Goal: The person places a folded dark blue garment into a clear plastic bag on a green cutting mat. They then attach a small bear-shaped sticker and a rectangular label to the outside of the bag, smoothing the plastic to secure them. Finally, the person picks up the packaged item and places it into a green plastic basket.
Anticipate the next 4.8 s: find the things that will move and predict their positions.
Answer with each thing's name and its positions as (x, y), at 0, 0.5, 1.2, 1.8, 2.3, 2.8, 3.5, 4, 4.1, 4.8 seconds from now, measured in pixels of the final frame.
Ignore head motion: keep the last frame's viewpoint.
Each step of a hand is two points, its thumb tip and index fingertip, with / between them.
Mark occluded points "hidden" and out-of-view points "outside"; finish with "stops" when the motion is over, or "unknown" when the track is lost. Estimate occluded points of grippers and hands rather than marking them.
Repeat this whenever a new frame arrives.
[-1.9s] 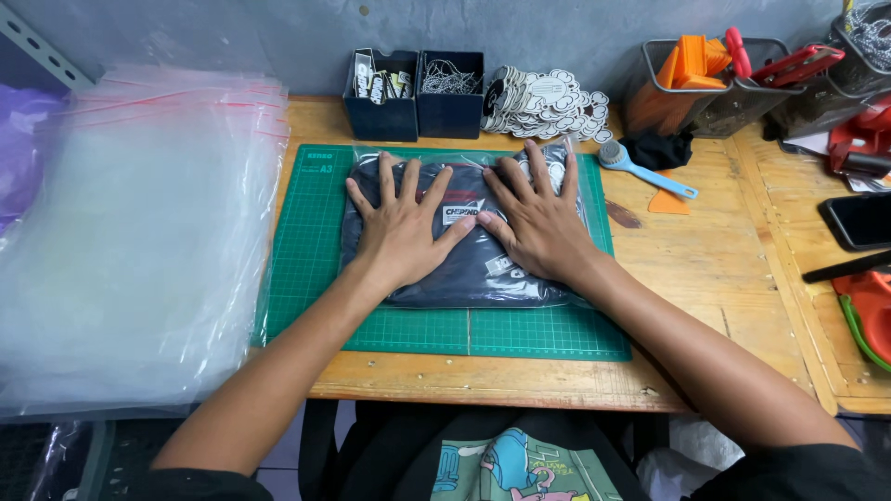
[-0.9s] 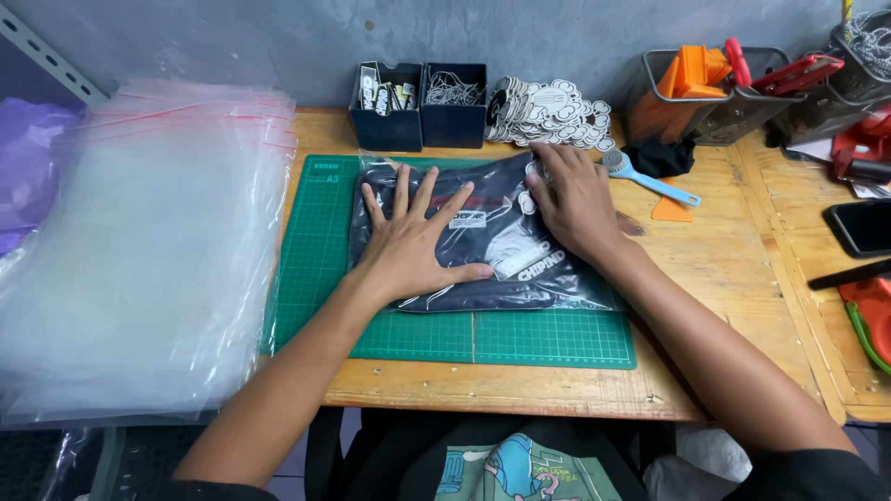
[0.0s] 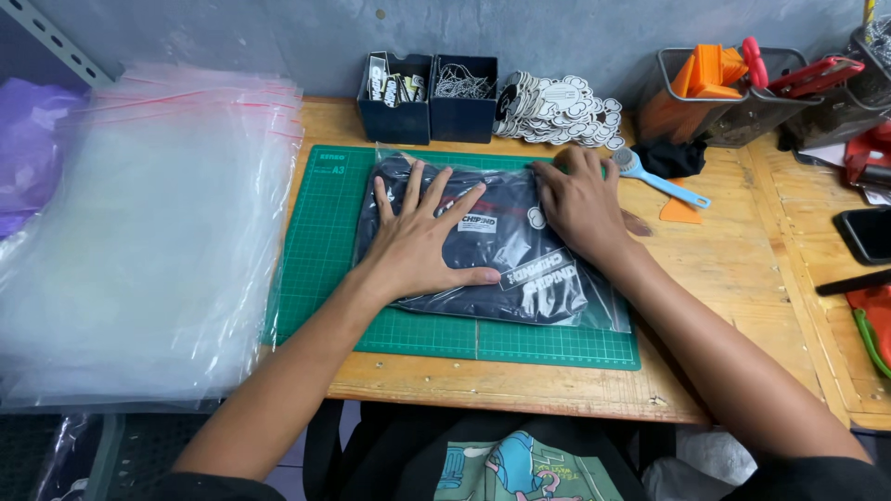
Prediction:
navy item in clear plastic bag: (487, 241) (486, 241) (485, 242) (485, 244) (476, 246) (475, 246) (474, 247) (474, 246) (475, 246) (466, 250)
left hand: (497, 284)/(483, 187) (489, 257)/(474, 187) (496, 299)/(468, 185) (493, 288)/(469, 187) (466, 290)/(455, 191) (467, 290)/(457, 192) (464, 291)/(456, 193) (465, 290)/(455, 192) (467, 290)/(457, 193) (469, 252)/(455, 195)
right hand: (539, 182)/(535, 167) (474, 241)/(477, 183) (467, 243)/(477, 187) (485, 222)/(487, 181) (601, 168)/(592, 166) (590, 165)/(595, 167) (596, 171)/(595, 168) (589, 184)/(586, 145) (590, 184)/(586, 147) (676, 154)/(674, 147)

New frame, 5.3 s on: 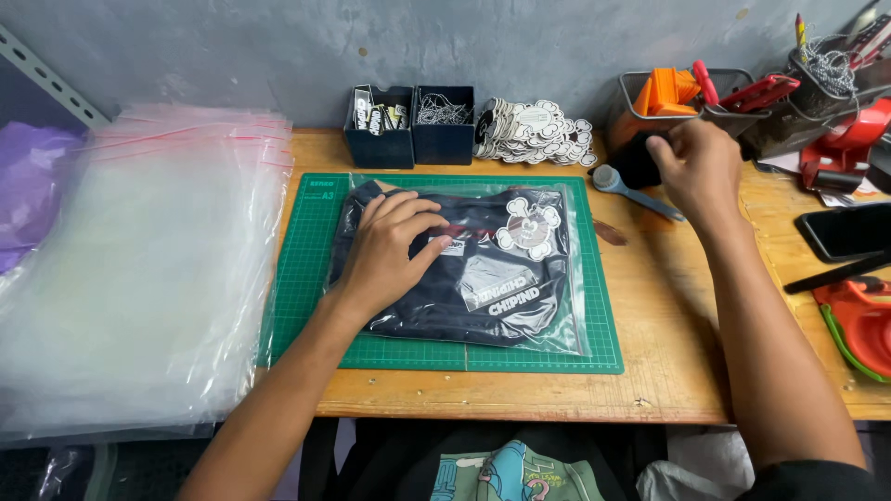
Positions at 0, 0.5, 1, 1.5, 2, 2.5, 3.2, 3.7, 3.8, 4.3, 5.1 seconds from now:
black cloth: (638, 159) (476, 258) (468, 253) (397, 254) (323, 286) (389, 266) (376, 202) (436, 281) (447, 298) (520, 218) (533, 232)
left hand: (448, 241)/(445, 227) (474, 248)/(471, 200) (446, 207)/(451, 228) (501, 282)/(499, 223) (365, 312)/(358, 270) (489, 309)/(484, 252) (402, 312)/(368, 259) (409, 293)/(375, 259) (430, 279)/(409, 232) (465, 293)/(426, 226) (463, 293)/(420, 228)
right hand: (655, 140)/(671, 154) (510, 230)/(511, 209) (512, 223)/(512, 207) (507, 217)/(493, 185) (484, 243)/(487, 199) (489, 242)/(489, 197) (356, 235)/(351, 186) (462, 349)/(449, 277) (460, 378)/(434, 304) (515, 236)/(532, 185) (513, 260)/(530, 201)

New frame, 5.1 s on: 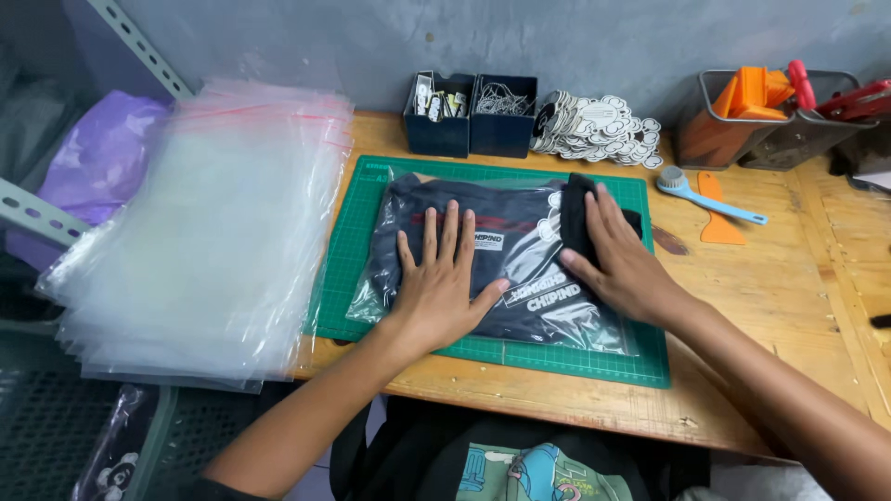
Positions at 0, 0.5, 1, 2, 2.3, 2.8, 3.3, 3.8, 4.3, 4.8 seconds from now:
navy item in clear plastic bag: (498, 260) (500, 255) (533, 106) (515, 262) stops
black cloth: (592, 223) (663, 185) (705, 171) (482, 225) (412, 242) (435, 174) (465, 204) (610, 230) (561, 242) (622, 190)
left hand: (506, 284)/(469, 215) (590, 349)/(606, 293) (443, 60)/(478, 17) (436, 269)/(392, 205) (404, 252)/(366, 205) (466, 295)/(435, 235) (482, 238)/(449, 169) (511, 296)/(482, 217) (519, 284)/(499, 215) (511, 289)/(478, 219)
right hand: (560, 256)/(585, 197) (711, 159)/(683, 153) (719, 161)/(691, 145) (431, 303)/(424, 244) (408, 315)/(389, 270) (435, 203)/(435, 172) (462, 278)/(441, 231) (608, 257)/(614, 218) (540, 329)/(553, 259) (629, 212)/(630, 172)

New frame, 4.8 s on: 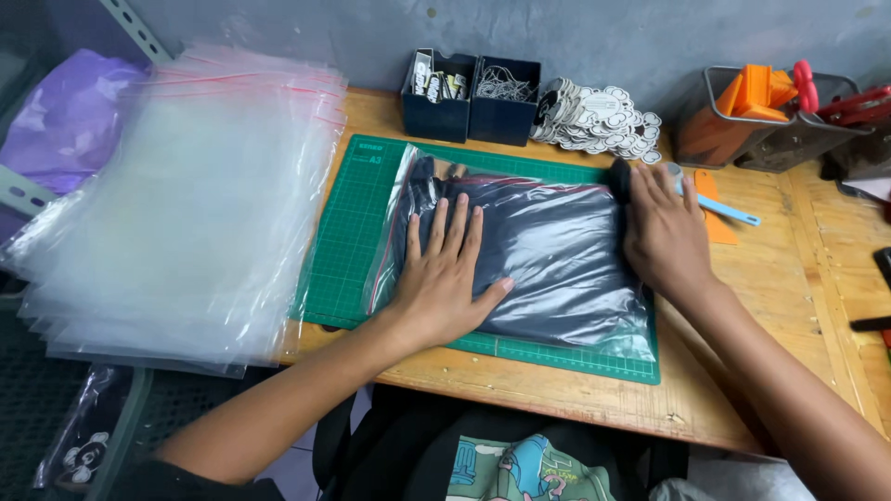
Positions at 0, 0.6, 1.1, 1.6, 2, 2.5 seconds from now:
navy item in clear plastic bag: (515, 256) (515, 256) (476, 255) (405, 140) (285, 192) outside
left hand: (509, 283)/(478, 210) (548, 363)/(533, 268) (556, 311)/(518, 319) (257, 160)/(272, 218) (176, 196)/(170, 202) outside
right hand: (629, 210)/(632, 170) (553, 265)/(538, 207) (615, 213)/(619, 212) (560, 196)/(547, 211) (499, 138)/(472, 129) (77, 188)/(59, 145)

